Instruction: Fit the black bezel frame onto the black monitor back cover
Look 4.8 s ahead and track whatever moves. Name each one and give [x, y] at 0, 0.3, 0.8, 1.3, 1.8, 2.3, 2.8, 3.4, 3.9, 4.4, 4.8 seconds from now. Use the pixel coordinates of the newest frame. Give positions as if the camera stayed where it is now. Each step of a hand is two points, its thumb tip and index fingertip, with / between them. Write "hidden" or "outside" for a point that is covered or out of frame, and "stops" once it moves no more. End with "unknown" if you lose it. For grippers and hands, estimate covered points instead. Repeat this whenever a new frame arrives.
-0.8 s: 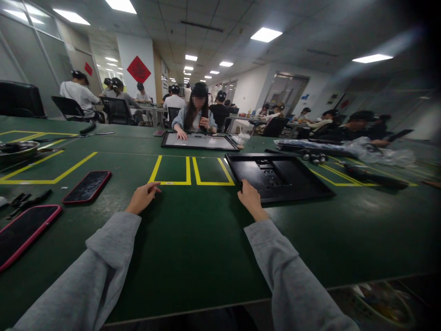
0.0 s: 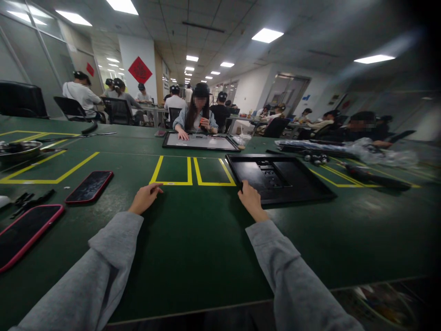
black monitor back cover: [277, 177] [256, 185] [234, 188] [195, 183] [196, 181] [196, 181] [196, 182] [247, 174] [251, 174] [188, 176] [189, 177]
black bezel frame: [277, 177] [256, 185] [234, 187] [196, 182] [198, 159] [197, 176] [196, 181] [247, 173] [251, 173] [189, 176] [191, 165]
left hand: [159, 188]/[163, 184] [183, 194]/[183, 186] [180, 185]/[180, 184] [143, 181]/[140, 178] [136, 174]/[129, 159] [146, 179]/[144, 170] [143, 181]/[142, 178] [220, 187]/[205, 176] [214, 182]/[206, 174] [136, 183]/[132, 177] [134, 176]/[130, 169]
right hand: [241, 191]/[243, 184] [205, 200]/[207, 191] [192, 203]/[191, 193] [248, 189]/[252, 181] [268, 182]/[279, 164] [259, 188]/[259, 173] [251, 188]/[251, 180] [238, 185]/[237, 179] [239, 185]/[237, 180] [243, 186]/[247, 181] [250, 182]/[253, 170]

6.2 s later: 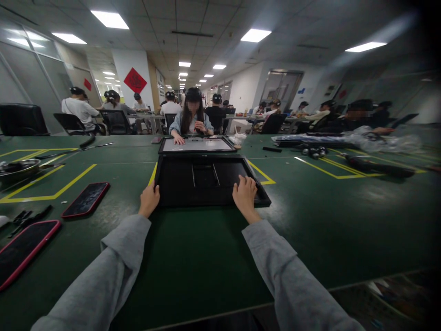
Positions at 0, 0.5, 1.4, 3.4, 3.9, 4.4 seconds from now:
black monitor back cover: [207, 180] [240, 183] [196, 181] [238, 172] [226, 173] [191, 177]
black bezel frame: [207, 179] [240, 182] [196, 178] [238, 171] [226, 172] [191, 177]
left hand: [158, 186]/[155, 180] [188, 184]/[184, 179] [146, 188]/[144, 183] [201, 184]/[199, 179] [181, 181]/[178, 176] [142, 187]/[140, 182]
right hand: [238, 185]/[240, 176] [231, 185]/[229, 181] [252, 185]/[253, 178] [229, 187]/[230, 182] [240, 185]/[249, 179] [244, 187]/[245, 181]

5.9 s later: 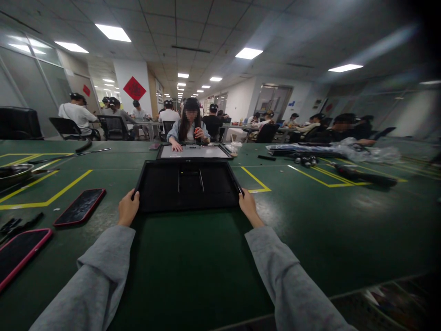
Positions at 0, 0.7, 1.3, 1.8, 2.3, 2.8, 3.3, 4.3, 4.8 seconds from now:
black bezel frame: [188, 184] [188, 188] [188, 189] [188, 188] [188, 188] [188, 188] [188, 188] [187, 193] [188, 193]
left hand: [138, 193]/[135, 190] [139, 192]/[135, 197] [138, 193]/[134, 197] [138, 192]/[135, 197] [138, 193]/[134, 197] [138, 192]/[135, 198] [138, 193]/[134, 197] [136, 198]/[131, 200] [136, 197]/[130, 201]

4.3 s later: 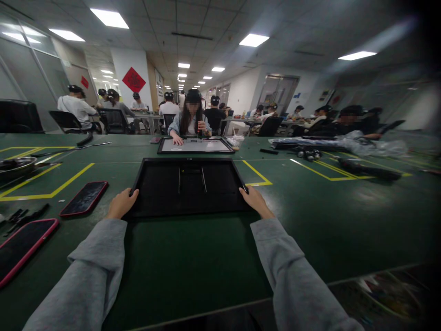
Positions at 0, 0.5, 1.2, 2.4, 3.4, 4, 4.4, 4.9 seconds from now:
right hand: [241, 189]/[244, 189] [244, 189]/[243, 188] [247, 183]/[246, 176] [244, 187]/[243, 183] stops

